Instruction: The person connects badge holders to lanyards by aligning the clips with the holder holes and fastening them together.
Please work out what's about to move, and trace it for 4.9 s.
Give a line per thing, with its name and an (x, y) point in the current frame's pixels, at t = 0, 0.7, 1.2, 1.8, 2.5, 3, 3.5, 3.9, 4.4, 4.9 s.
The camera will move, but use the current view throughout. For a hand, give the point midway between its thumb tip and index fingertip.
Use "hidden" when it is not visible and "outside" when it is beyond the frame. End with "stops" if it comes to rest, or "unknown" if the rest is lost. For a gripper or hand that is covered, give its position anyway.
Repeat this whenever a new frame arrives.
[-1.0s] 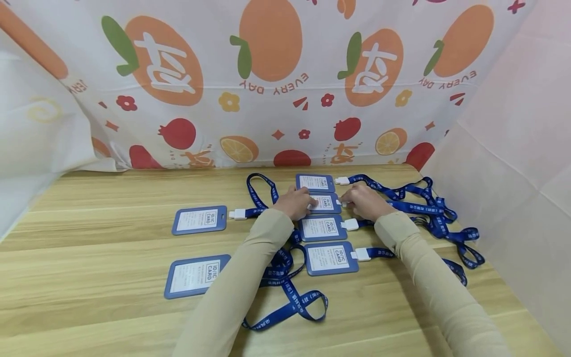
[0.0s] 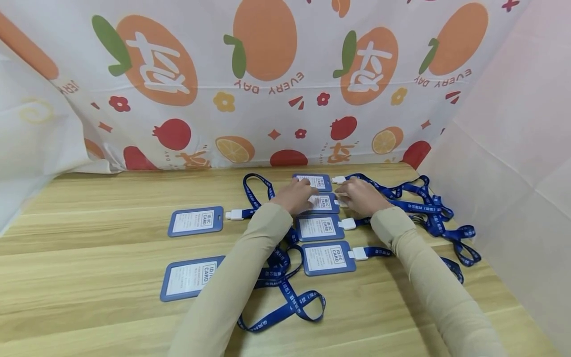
left hand: (302, 201) (290, 187) (292, 182) (289, 190) stops
right hand: (323, 196) (328, 186) (325, 179) (323, 185) stops

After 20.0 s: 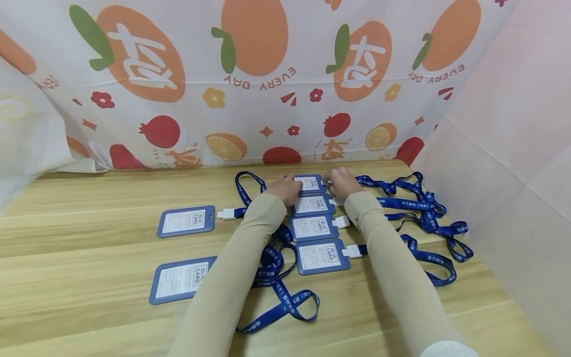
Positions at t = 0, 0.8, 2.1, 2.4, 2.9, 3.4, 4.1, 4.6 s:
left hand: (285, 191) (287, 184) (179, 241) (181, 244) (180, 245) (183, 247) (183, 261) (183, 270)
right hand: (312, 183) (308, 176) (322, 213) (320, 213) (321, 216) (318, 214) (271, 228) (248, 240)

